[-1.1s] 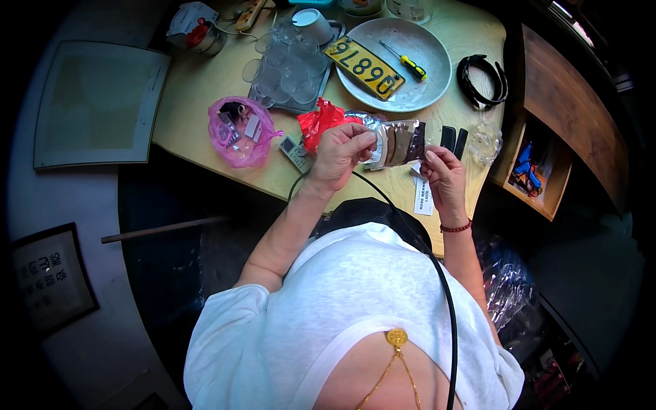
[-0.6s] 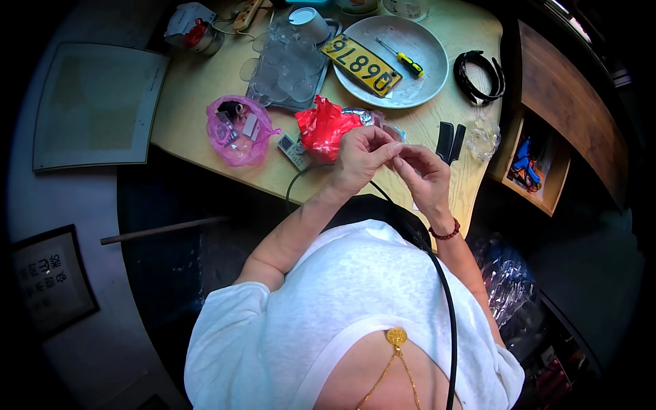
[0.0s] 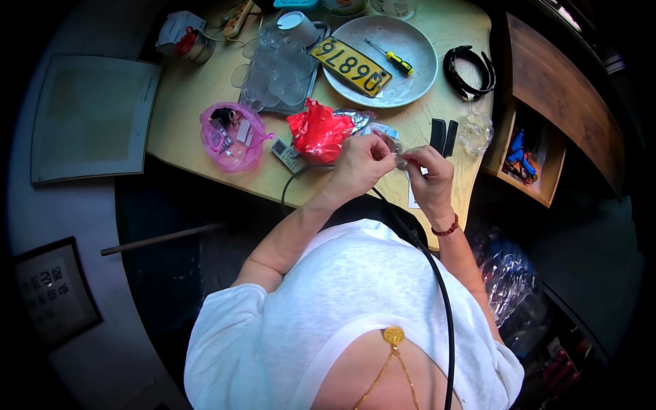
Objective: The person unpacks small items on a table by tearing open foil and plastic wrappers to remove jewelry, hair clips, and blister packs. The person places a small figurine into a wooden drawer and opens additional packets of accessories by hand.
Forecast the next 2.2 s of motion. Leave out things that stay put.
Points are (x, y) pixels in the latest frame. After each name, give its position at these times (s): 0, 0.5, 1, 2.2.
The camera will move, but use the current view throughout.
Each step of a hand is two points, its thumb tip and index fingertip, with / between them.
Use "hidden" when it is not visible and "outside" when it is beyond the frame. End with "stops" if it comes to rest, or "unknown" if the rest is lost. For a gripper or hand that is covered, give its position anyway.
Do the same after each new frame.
left hand: (392, 155)/(387, 157) (392, 154)/(384, 152) (398, 163)/(386, 161) (385, 167)/(390, 154)

